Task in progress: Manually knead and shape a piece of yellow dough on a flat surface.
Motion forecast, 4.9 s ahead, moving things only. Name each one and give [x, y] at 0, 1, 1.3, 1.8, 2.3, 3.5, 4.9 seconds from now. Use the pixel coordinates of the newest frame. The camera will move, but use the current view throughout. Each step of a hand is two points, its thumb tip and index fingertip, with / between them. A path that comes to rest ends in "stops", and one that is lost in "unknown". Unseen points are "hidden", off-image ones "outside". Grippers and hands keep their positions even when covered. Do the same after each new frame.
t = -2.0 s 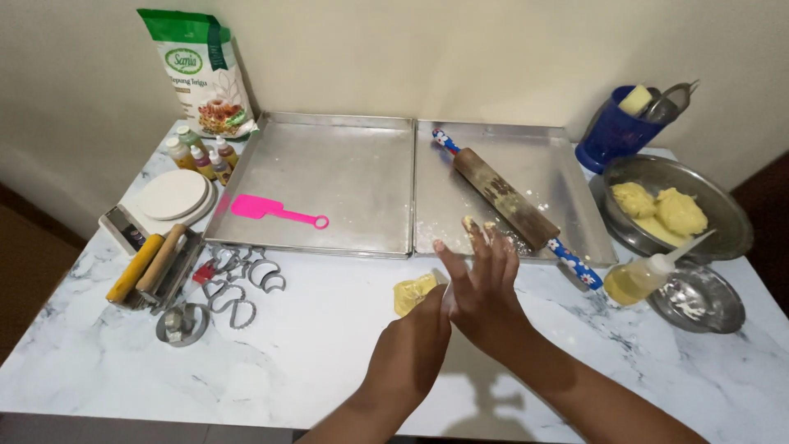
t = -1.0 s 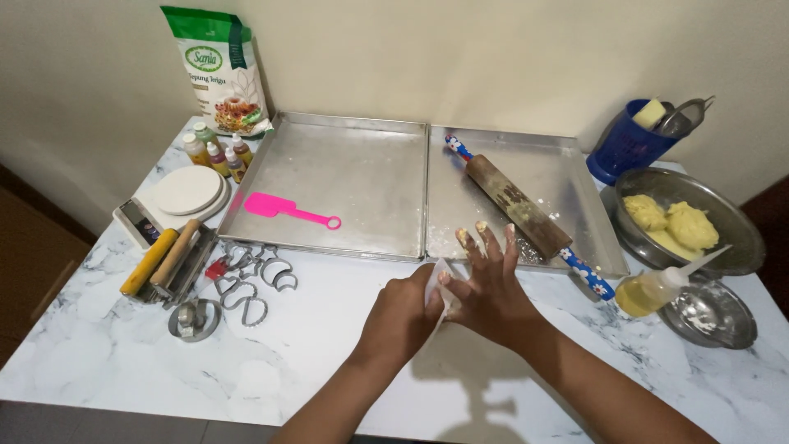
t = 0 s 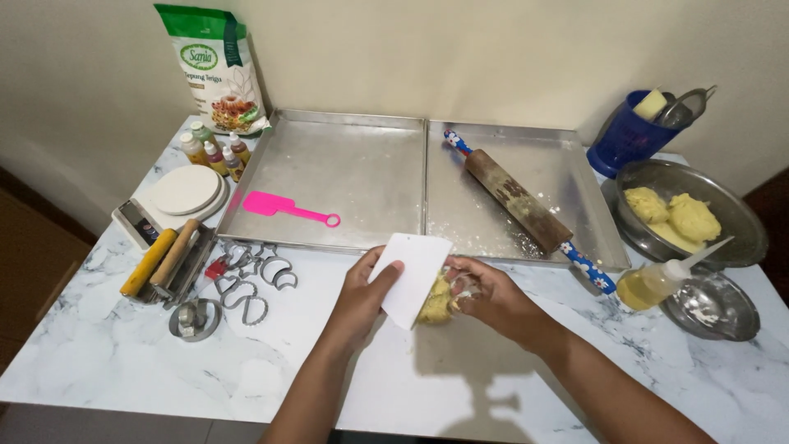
white plastic dough scraper: [409, 275] [397, 270] [396, 271] [430, 279] [461, 285] [445, 274] [434, 280]
left hand: [399, 264]/[404, 251] [387, 262]/[386, 244] [387, 264]/[386, 246] [421, 281]/[419, 263] [455, 308]/[447, 279] [443, 294]/[435, 266] [429, 293]/[426, 271]
right hand: [456, 307]/[442, 268] [477, 302]/[449, 266] [472, 319]/[441, 280] [518, 250]/[469, 245] [520, 245]/[494, 243] [481, 274]/[465, 253] [504, 296]/[491, 233]

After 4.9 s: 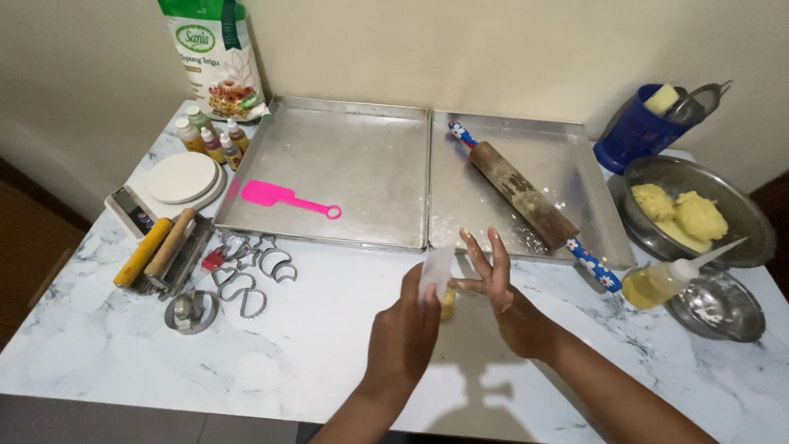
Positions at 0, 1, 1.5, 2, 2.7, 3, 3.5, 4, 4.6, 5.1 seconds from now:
white plastic dough scraper: [436, 275] [453, 273] [460, 276] [447, 272] [435, 273] [430, 286] [429, 282] [392, 263] [402, 270] [437, 276]
left hand: [431, 288]/[427, 265] [446, 299]/[440, 269] [453, 303]/[448, 272] [441, 296]/[435, 268] [431, 291]/[425, 264] [421, 278]/[417, 260] [419, 272]/[417, 256] [384, 259]/[376, 238] [393, 265]/[389, 245] [430, 285]/[430, 260]
right hand: [508, 293]/[495, 228] [517, 264]/[501, 220] [530, 254]/[504, 220] [532, 241]/[501, 222] [536, 245]/[498, 227] [478, 297]/[459, 257] [477, 297]/[452, 277] [477, 318]/[447, 273] [479, 309]/[457, 294] [472, 324]/[462, 296]

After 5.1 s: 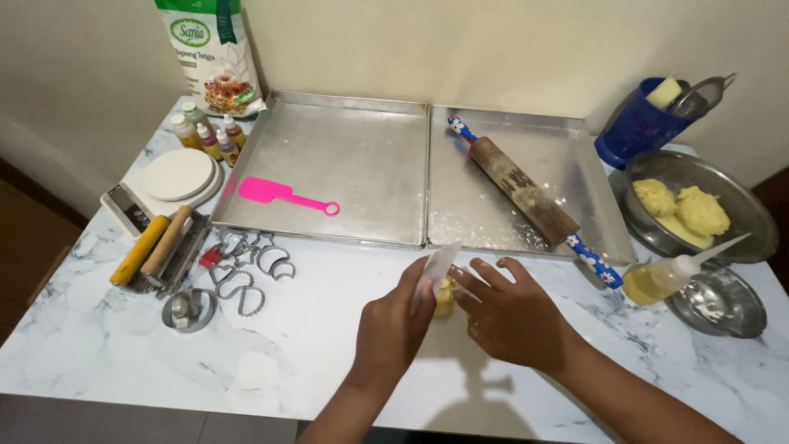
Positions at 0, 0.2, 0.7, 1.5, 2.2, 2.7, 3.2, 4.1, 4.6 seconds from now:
white plastic dough scraper: [435, 273] [440, 273] [433, 270] [425, 287] [401, 272] [405, 275] [406, 276] [448, 286] [449, 284]
left hand: [428, 282]/[428, 257] [436, 284]/[432, 259] [430, 280]/[429, 254] [415, 274]/[418, 261] [390, 264]/[388, 248] [395, 268]/[391, 250] [398, 269]/[394, 251] [438, 297]/[435, 272] [443, 294]/[439, 269]
right hand: [470, 321]/[460, 293] [473, 324]/[461, 302] [470, 337]/[456, 316] [477, 300]/[453, 276] [479, 309]/[459, 267] [492, 302]/[465, 262] [477, 312]/[462, 280] [467, 296]/[507, 239] [459, 302]/[475, 234]

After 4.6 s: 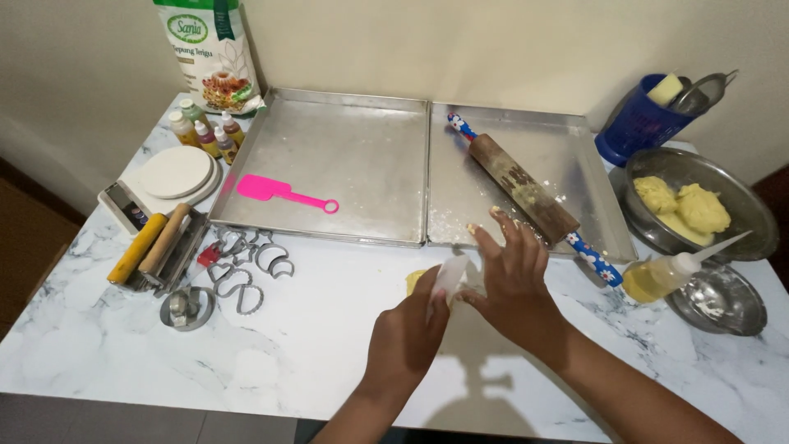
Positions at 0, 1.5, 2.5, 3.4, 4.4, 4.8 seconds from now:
white plastic dough scraper: [449, 281] [423, 284] [440, 289] [466, 286] [460, 279] [424, 284]
left hand: [443, 292]/[439, 266] [415, 283]/[409, 262] [428, 304]/[421, 279] [458, 328]/[452, 290] [453, 314]/[452, 282] [414, 287]/[408, 266]
right hand: [459, 299]/[475, 231] [457, 279]/[455, 249] [466, 289]/[483, 229] [465, 279]/[470, 236] [463, 284]/[474, 232] [478, 299]/[471, 240]

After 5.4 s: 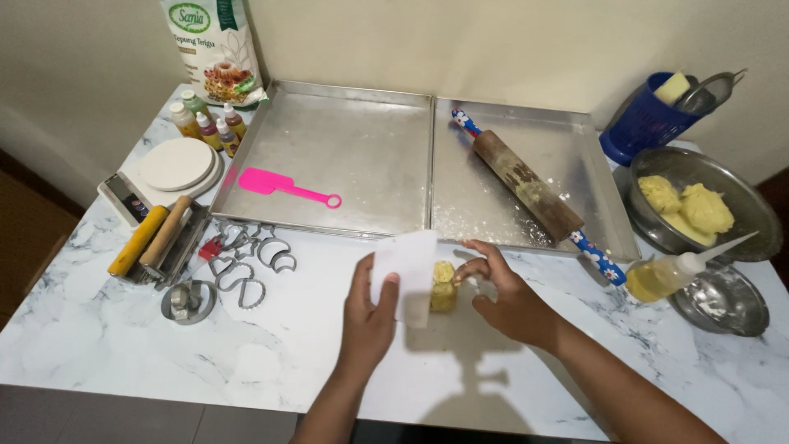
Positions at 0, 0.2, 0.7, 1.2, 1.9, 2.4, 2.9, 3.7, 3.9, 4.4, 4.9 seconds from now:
white plastic dough scraper: [406, 274] [384, 262] [386, 271] [432, 286] [449, 288] [441, 283] [425, 274] [453, 271] [450, 269] [446, 279] [434, 269]
left hand: [393, 275]/[390, 254] [373, 268]/[368, 245] [378, 275]/[373, 254] [421, 278]/[423, 263] [440, 286]/[437, 268] [432, 281]/[428, 268] [417, 274]/[410, 263] [449, 303]/[443, 263] [446, 303]/[441, 266] [448, 306]/[442, 265] [432, 296]/[424, 257]
right hand: [476, 303]/[462, 243] [479, 307]/[472, 253] [494, 277]/[494, 230] [540, 225]/[471, 236] [539, 228]/[469, 226] [534, 231]/[471, 231] [542, 230]/[483, 229] [548, 232]/[485, 228] [543, 230]/[486, 227] [539, 235]/[486, 231] [544, 233]/[485, 235]

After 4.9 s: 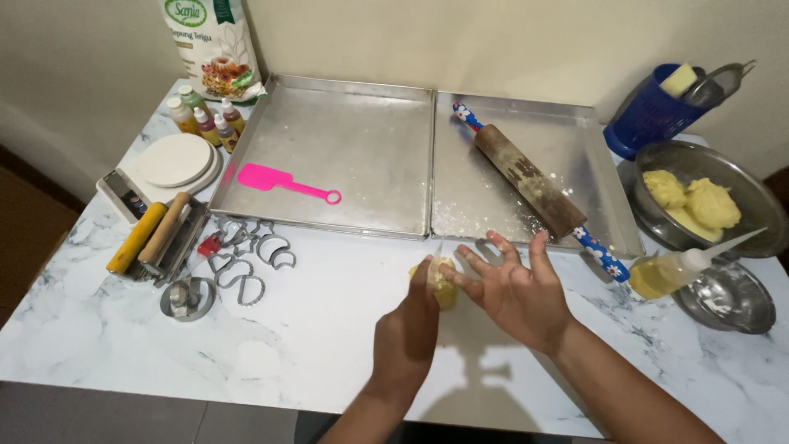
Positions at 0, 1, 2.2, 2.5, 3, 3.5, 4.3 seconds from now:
white plastic dough scraper: [434, 270] [413, 271] [396, 266] [400, 267] [400, 267] [402, 269] [458, 254]
left hand: [432, 297]/[424, 258] [403, 269]/[397, 244] [389, 267]/[382, 241] [392, 268]/[385, 242] [391, 268]/[383, 242] [394, 269]/[387, 244] [456, 246]/[453, 222]
right hand: [545, 232]/[485, 234] [480, 302]/[455, 283] [525, 263]/[491, 224] [552, 235]/[491, 230] [499, 314]/[462, 258] [515, 286]/[472, 234] [559, 213]/[491, 212]

